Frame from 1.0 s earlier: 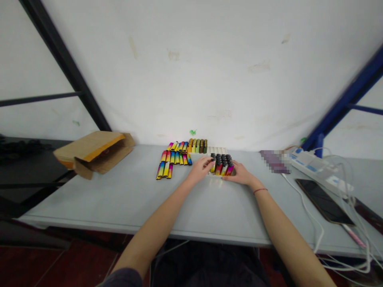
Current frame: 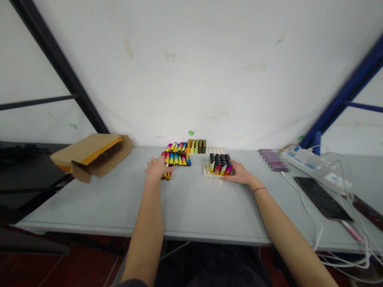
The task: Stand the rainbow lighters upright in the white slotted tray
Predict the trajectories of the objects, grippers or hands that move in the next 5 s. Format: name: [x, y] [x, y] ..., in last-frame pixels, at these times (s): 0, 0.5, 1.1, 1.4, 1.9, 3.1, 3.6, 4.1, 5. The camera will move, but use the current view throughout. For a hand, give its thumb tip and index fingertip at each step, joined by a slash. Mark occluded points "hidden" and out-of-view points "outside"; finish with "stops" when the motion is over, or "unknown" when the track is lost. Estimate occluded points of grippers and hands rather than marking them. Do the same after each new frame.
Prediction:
silver-gold rainbow lighter: [173, 169] [176, 168] [181, 156] [188, 155] [195, 159] [191, 161] [208, 159] [211, 164] [212, 167]
left hand: [173, 168]/[165, 161] [179, 173]/[174, 168] [182, 158]/[181, 163] [190, 151]/[189, 154] [192, 147]/[198, 160] [186, 152]/[191, 162] [209, 159]/[209, 158] [212, 163]/[213, 162] [214, 168]/[214, 164]

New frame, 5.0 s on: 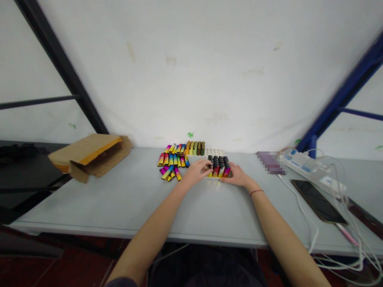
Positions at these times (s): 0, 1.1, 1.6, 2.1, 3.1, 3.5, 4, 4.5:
pink-gold rainbow lighter: [177, 174] [192, 178] [192, 167] [193, 158] [188, 162] [191, 162] [196, 163] [203, 163]
left hand: [212, 170]/[213, 166] [196, 174]/[187, 178] [194, 167]/[193, 174] [196, 151]/[196, 156] [185, 155]/[189, 161] [188, 154]/[191, 163] [196, 153]/[198, 159] [204, 162]/[207, 159]

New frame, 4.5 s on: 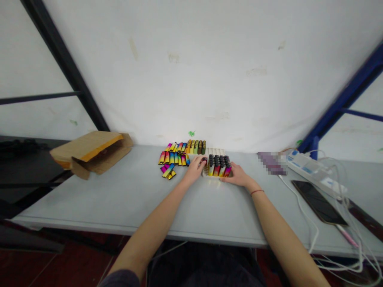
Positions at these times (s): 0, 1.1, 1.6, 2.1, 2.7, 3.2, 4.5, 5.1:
blue-gold rainbow lighter: [168, 171] [167, 170] [181, 153] [192, 162] [193, 162] [192, 162] [205, 162] [206, 162]
left hand: [205, 161]/[208, 158] [173, 163]/[172, 165] [181, 144]/[184, 149] [190, 152]/[193, 163] [189, 154]/[194, 164] [189, 153]/[193, 162] [205, 162]/[209, 157] [177, 166]/[178, 169]

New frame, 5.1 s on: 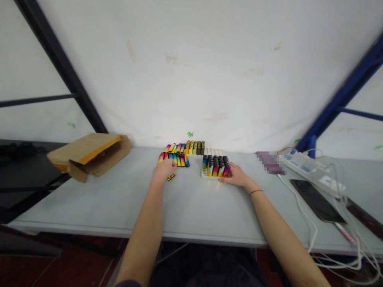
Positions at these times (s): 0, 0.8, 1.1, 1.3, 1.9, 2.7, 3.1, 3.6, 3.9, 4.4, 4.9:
pink-gold rainbow lighter: [171, 175] [177, 174] [182, 170] [186, 167] [212, 190] [208, 165] [195, 163] [192, 163] [193, 164] [186, 162] [194, 161]

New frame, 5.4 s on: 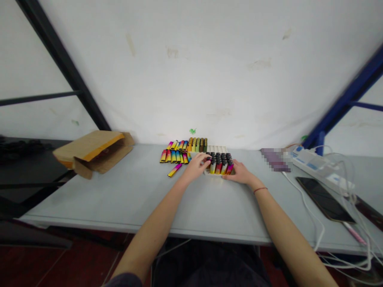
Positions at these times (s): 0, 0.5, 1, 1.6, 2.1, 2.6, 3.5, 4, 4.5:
pink-gold rainbow lighter: [175, 170] [175, 170] [178, 170] [194, 156] [194, 158] [196, 159] [184, 157] [185, 157] [197, 155]
left hand: [210, 162]/[212, 159] [202, 161]/[203, 160] [179, 173]/[178, 167] [196, 147]/[197, 156] [191, 146]/[196, 158] [195, 145]/[196, 154] [182, 151]/[185, 158] [183, 150]/[185, 158] [204, 152]/[202, 155]

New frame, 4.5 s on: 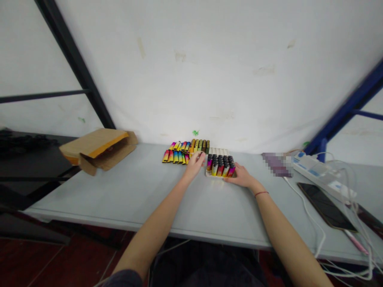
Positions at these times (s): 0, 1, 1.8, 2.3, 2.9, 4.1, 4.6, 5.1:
pink-gold rainbow lighter: [199, 156] [209, 167] stops
blue-gold rainbow lighter: hidden [190, 158] [195, 169] [196, 168] [201, 160] [191, 158] [192, 159] [199, 162]
left hand: [207, 153]/[204, 156] [196, 161]/[199, 160] [200, 168]/[201, 170] [194, 170]/[201, 169] [201, 159]/[205, 161] [189, 151]/[191, 160] [189, 152]/[192, 160] unknown

